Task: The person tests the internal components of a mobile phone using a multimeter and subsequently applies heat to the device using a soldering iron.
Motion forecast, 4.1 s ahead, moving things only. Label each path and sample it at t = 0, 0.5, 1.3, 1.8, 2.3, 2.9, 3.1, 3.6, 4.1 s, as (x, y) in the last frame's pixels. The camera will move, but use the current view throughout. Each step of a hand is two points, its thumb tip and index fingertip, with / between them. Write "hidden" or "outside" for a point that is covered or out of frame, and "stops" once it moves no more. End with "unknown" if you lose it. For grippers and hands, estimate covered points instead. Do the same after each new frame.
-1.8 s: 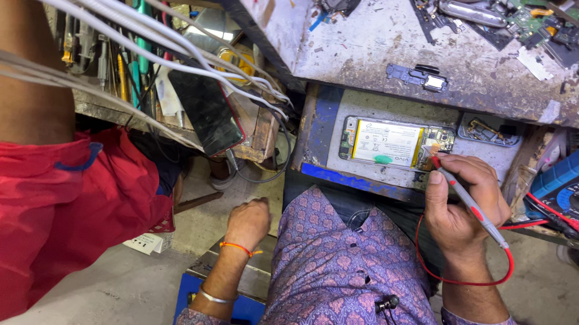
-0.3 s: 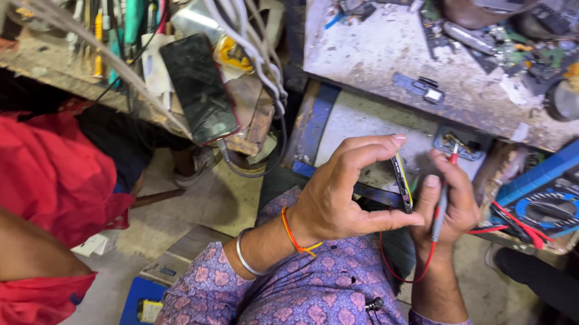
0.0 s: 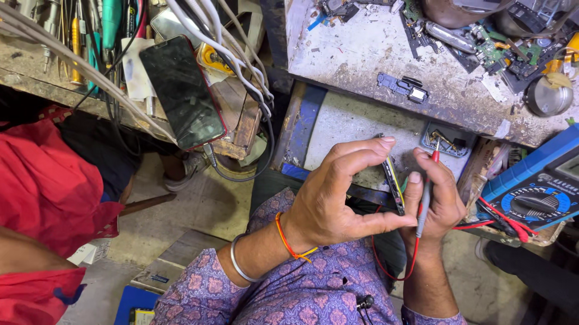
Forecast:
opened smartphone with exposed battery: (391, 176) (371, 175) (368, 147) stops
white charging cable: (104, 12) (104, 12) (104, 12) (104, 12) (193, 1) (125, 93) (141, 115) (156, 125) (199, 106)
left hand: (408, 225)/(380, 152) (357, 221)/(353, 146) (316, 151)/(308, 121) (276, 123)/(241, 81) (268, 84)/(263, 72) (260, 158)/(250, 157) (268, 181)/(261, 178) (260, 197)/(260, 197) (240, 207)/(248, 194)
right hand: (415, 170)/(423, 157) (425, 172)/(430, 160) (412, 166)/(415, 153) (408, 166)/(412, 158) stops

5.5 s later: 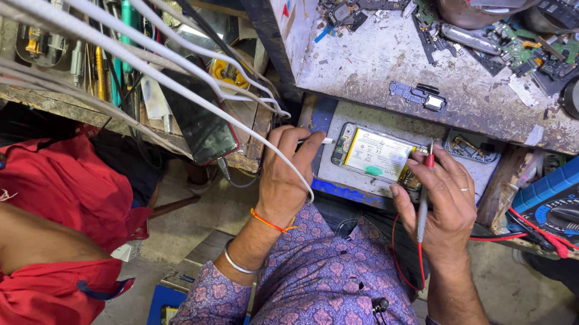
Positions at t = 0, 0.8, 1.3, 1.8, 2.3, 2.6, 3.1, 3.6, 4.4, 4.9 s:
grey multimeter probe with red lead: (424, 199) (438, 202) (441, 204) (439, 202) (437, 204) (437, 204) (442, 208) (454, 219) (438, 247) (408, 297)
white charging cable: (231, 120) (229, 119) (227, 123) (226, 116) (230, 129) (226, 133) (227, 173) stops
left hand: (309, 151)/(321, 131) (316, 147)/(325, 132) (309, 152)/(326, 135) (313, 150)/(327, 136) (326, 158)/(348, 146) (326, 158)/(347, 144) (281, 171)/(299, 149) (350, 260)/(345, 252) (382, 229)/(383, 218) (374, 215)/(365, 213)
right hand: (394, 184)/(413, 164) (430, 177)/(431, 169) (430, 181)/(430, 167) (428, 180)/(427, 171) (427, 178)/(429, 172) (426, 180)/(429, 169) (432, 184)/(434, 172) (439, 190)/(439, 179) (416, 235)/(412, 212) (381, 294)/(374, 276)

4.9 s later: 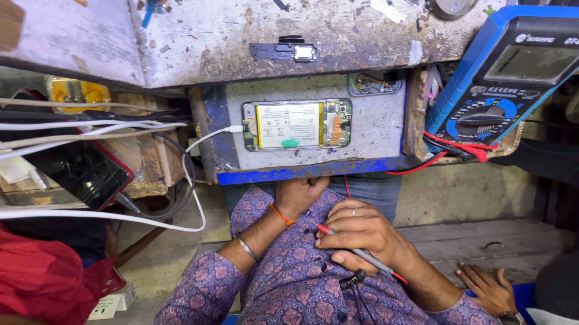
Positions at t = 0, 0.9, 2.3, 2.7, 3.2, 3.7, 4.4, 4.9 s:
grey multimeter probe with red lead: (357, 251) (425, 255) (373, 169) (374, 156) (362, 157) (366, 158) stops
grey multimeter probe with black lead: hidden hidden (207, 155) (204, 145) (199, 144) (207, 147) (218, 150) (218, 150)
left hand: (327, 175)/(319, 176) (262, 205)/(261, 197) (233, 141)/(219, 132) (231, 132)/(218, 123) (225, 131)/(211, 120) (232, 132)/(217, 124) (237, 132)/(221, 123) (240, 133)/(222, 125)
right hand: (332, 258)/(322, 243) (387, 267)/(389, 242) (347, 151)/(355, 130) (340, 134)/(347, 122) (333, 131)/(339, 122) (336, 131)/(344, 122) (343, 128)/(350, 117) (341, 128)/(349, 118)

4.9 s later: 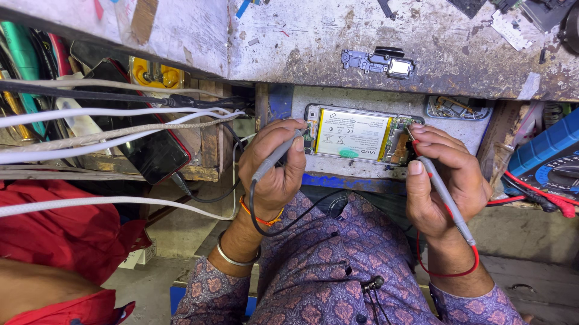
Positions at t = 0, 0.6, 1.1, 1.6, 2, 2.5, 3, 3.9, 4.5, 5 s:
grey multimeter probe with red lead: (444, 193) (444, 193) (445, 193) (441, 191) (442, 191) (442, 190) (477, 182) (454, 186) (446, 184) (444, 184)
grey multimeter probe with black lead: (277, 153) (276, 154) (276, 150) (281, 151) (280, 149) (281, 148) (275, 143) (274, 140) (278, 139) (279, 140)
left hand: (303, 139)/(288, 129) (301, 137)/(296, 127) (302, 136)/(297, 125) (308, 135)/(302, 119) (307, 135)/(302, 122) (305, 133)/(300, 121) (306, 130)/(301, 119) stops
right hand: (417, 155)/(428, 145) (417, 156)/(429, 145) (417, 155)/(430, 144) (414, 154)/(427, 143) (414, 154)/(426, 142) (412, 149)/(424, 142) (435, 157)/(443, 144) (414, 145)/(420, 140) (410, 145)/(416, 137) (408, 144)/(415, 137)

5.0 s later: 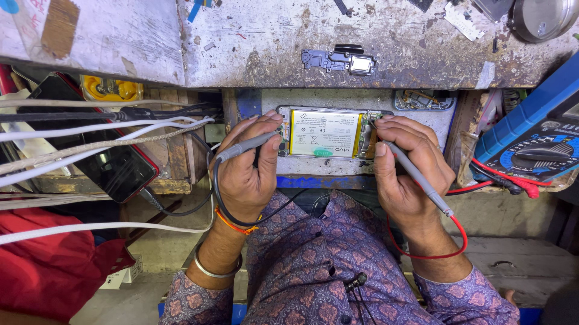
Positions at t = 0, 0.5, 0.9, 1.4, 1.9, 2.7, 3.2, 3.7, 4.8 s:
grey multimeter probe with red lead: (416, 176) (416, 177) (434, 186) (429, 185) (427, 184) (427, 183) (427, 183) hidden (426, 182)
right hand: (379, 139)/(385, 131) (379, 138)/(384, 132) (390, 144)/(394, 138) (381, 151)/(384, 151) stops

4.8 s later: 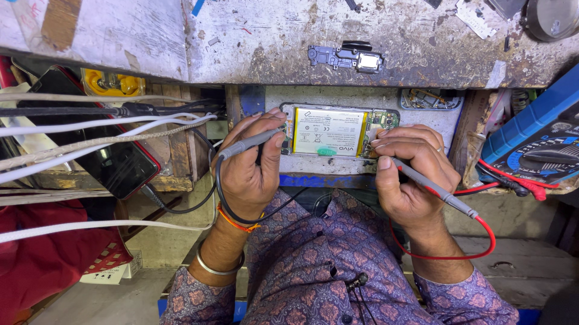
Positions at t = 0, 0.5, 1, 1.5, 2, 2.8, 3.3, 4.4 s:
grey multimeter probe with red lead: (431, 185) (431, 185) (430, 185) (430, 186) (430, 186) (429, 168) hidden (423, 168)
right hand: (382, 151)/(386, 150) (382, 150)/(386, 149) (381, 151)/(385, 150) (382, 151)/(386, 148) (380, 148)/(384, 147) (391, 140)/(399, 129) unknown

